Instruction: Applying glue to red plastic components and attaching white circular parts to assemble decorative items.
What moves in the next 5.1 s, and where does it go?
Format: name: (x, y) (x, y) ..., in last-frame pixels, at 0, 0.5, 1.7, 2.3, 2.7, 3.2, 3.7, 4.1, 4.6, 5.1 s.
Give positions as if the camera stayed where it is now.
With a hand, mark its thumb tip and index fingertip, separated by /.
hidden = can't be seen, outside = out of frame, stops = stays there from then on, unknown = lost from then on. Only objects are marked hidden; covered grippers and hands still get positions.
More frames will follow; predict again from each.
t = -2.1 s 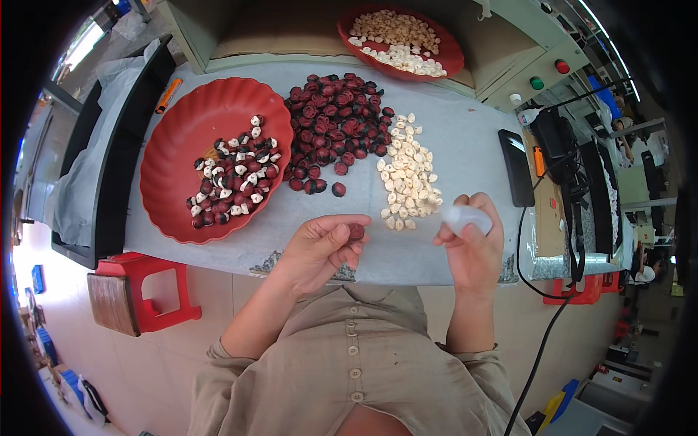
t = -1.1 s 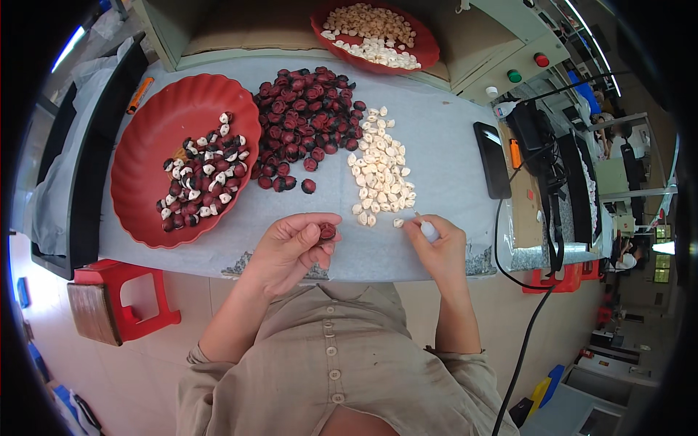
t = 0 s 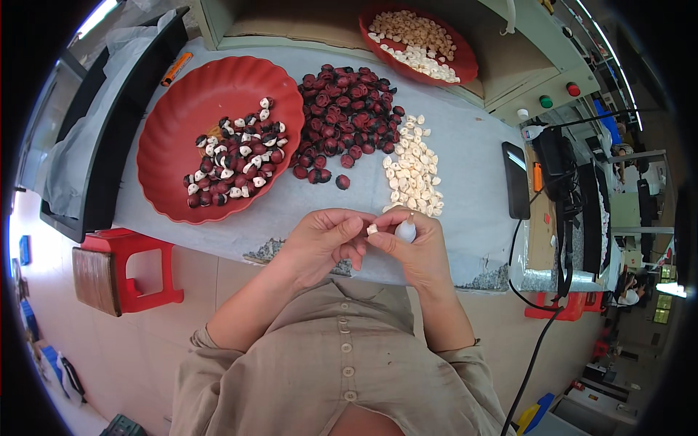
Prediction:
translucent glue bottle: (406, 231) (401, 238) (441, 243) (435, 231) (433, 241) (424, 246) (423, 250) (422, 252) (429, 254) (428, 240)
dark red plastic piece: (342, 182) (342, 182) (342, 182) (354, 204) (361, 218) stops
left hand: (358, 217)/(376, 223) (361, 222)/(378, 227) (255, 167)/(258, 148) (343, 197)/(349, 181) (347, 215)/(364, 204) (346, 216)/(362, 209) stops
right hand: (373, 237)/(377, 223) (370, 245)/(376, 233) (439, 241)/(436, 233) (432, 234)/(436, 219) (425, 247)/(439, 227) (409, 252)/(428, 234) (402, 257)/(429, 236) (398, 258)/(431, 235) (407, 257)/(437, 237) (416, 247)/(435, 228)

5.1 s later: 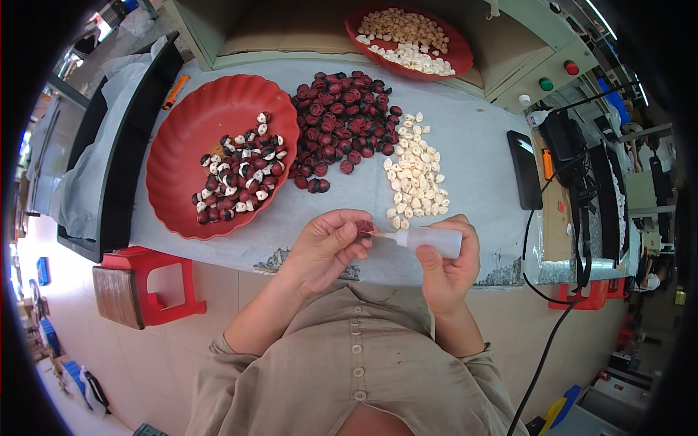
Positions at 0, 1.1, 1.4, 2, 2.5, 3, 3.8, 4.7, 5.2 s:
translucent glue bottle: (431, 241) (485, 208) (484, 230) (455, 242) (460, 224) (447, 231) (412, 242) (452, 235) (452, 235)
small white round part: hidden hidden hidden (437, 220) (438, 221) (414, 230) (380, 231) hidden hidden
right hand: (418, 248)/(438, 228) (463, 226)/(472, 204) (477, 227)/(487, 209) (446, 234)/(449, 231) (446, 224)/(447, 214) (419, 234)/(417, 225) (387, 240)/(385, 227) (454, 228)/(456, 212) (454, 227)/(456, 212)

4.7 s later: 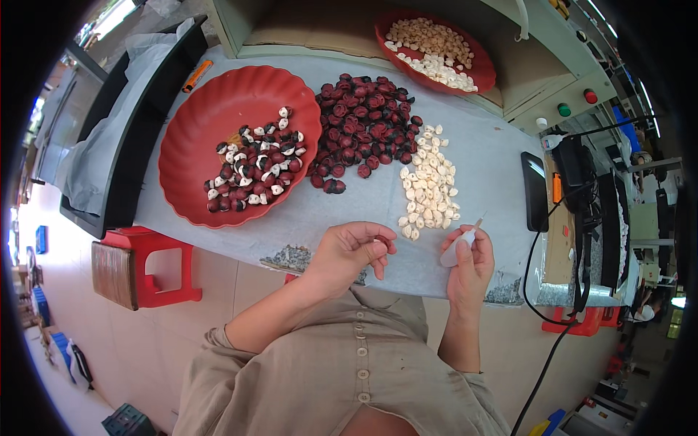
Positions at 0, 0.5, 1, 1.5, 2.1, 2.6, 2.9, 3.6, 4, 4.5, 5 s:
translucent glue bottle: (458, 249) (458, 248) (457, 250) (457, 247) (453, 258) (444, 267) (441, 270) (438, 273) (441, 275) (462, 267) (447, 258)
dark red plastic piece: (339, 186) (339, 186) (339, 186) (352, 204) (375, 233) (375, 238) stops
left hand: (384, 245)/(393, 237) (380, 245)/(389, 238) (301, 190)/(314, 172) (347, 218)/(357, 195) (360, 230)/(377, 215) (360, 238)/(376, 224) (360, 239)/(376, 225) unknown
right hand: (461, 242)/(464, 226) (461, 241)/(464, 227) (460, 241)/(464, 227) (473, 240)/(463, 219) (429, 268)/(453, 244) (428, 272)/(446, 254) (421, 275)/(442, 257) (414, 275)/(443, 257) (416, 274)/(448, 257) (441, 271)/(458, 253) (436, 260)/(448, 247)

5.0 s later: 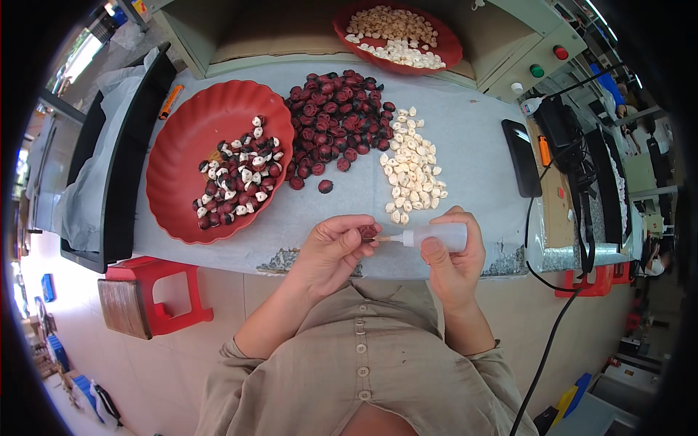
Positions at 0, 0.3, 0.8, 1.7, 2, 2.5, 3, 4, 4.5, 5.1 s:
translucent glue bottle: (437, 237) (439, 234) (445, 227) (421, 224) (429, 223) (421, 235) (415, 236) (434, 226) (442, 230) (439, 236)
dark red plastic piece: (368, 232) (369, 235) (371, 235) (367, 236) (370, 236) (378, 234) (377, 230) (207, 171) hidden hidden
small white round part: hidden hidden hidden (406, 214) (402, 217) (382, 232) (380, 231) (210, 165) hidden hidden
dark red plastic piece: (325, 186) (325, 186) (325, 186) (325, 186) (325, 186) (325, 186) (325, 186) (325, 186) (340, 201) (358, 218)
left hand: (352, 233)/(368, 219) (356, 235)/(369, 221) (359, 235)/(372, 222) (354, 237)/(366, 223) (357, 237)/(370, 222) (367, 231)/(381, 220) (369, 230)/(379, 216) (214, 191)/(215, 173) (333, 191)/(325, 181) (344, 218)/(361, 203)
right hand: (426, 240)/(437, 225) (421, 241)/(437, 223) (433, 230)/(448, 212) (407, 222)/(412, 214) (408, 223)/(413, 215) (391, 237)/(394, 227) (390, 241)/(398, 228) (436, 222)/(427, 201) (452, 227)/(443, 209) (426, 242)/(440, 220)

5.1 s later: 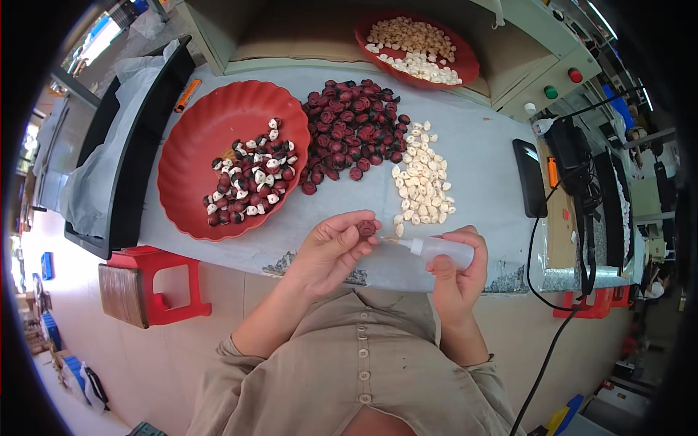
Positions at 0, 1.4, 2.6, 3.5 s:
translucent glue bottle: (445, 252) (430, 258) (435, 250) (440, 240)
right hand: (432, 256)/(447, 236) (412, 261)/(435, 242) (423, 252)/(440, 233) (424, 247)/(443, 224)

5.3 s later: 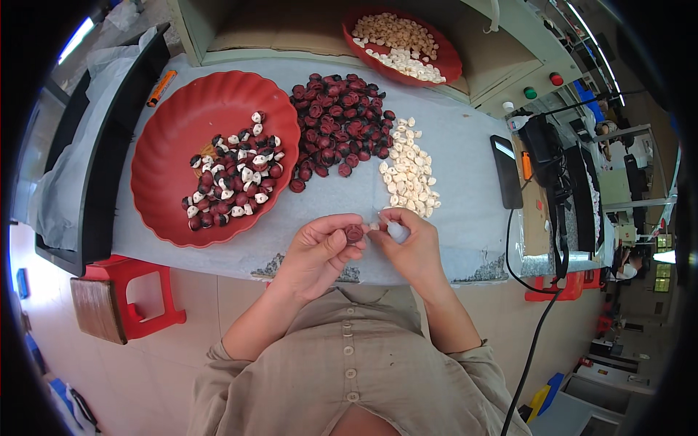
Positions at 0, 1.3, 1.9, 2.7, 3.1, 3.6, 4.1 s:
translucent glue bottle: (396, 229) (410, 221) (400, 240) (426, 239) (437, 238) stops
small white round part: hidden (376, 222) (371, 231) (358, 232) (333, 229) hidden hidden
small white round part: (374, 226) (357, 178) (357, 178) (357, 178) (357, 178) (357, 178) hidden
bunch of dark red plastic pieces: hidden (325, 167) (325, 167) (325, 167) (325, 167) (325, 167) (365, 197)
left hand: (339, 233)/(356, 217) (356, 223)/(369, 215) (360, 222)/(373, 218) (364, 235)/(372, 227) (343, 235)/(346, 217) (308, 202)/(313, 170) (348, 219)/(350, 193)

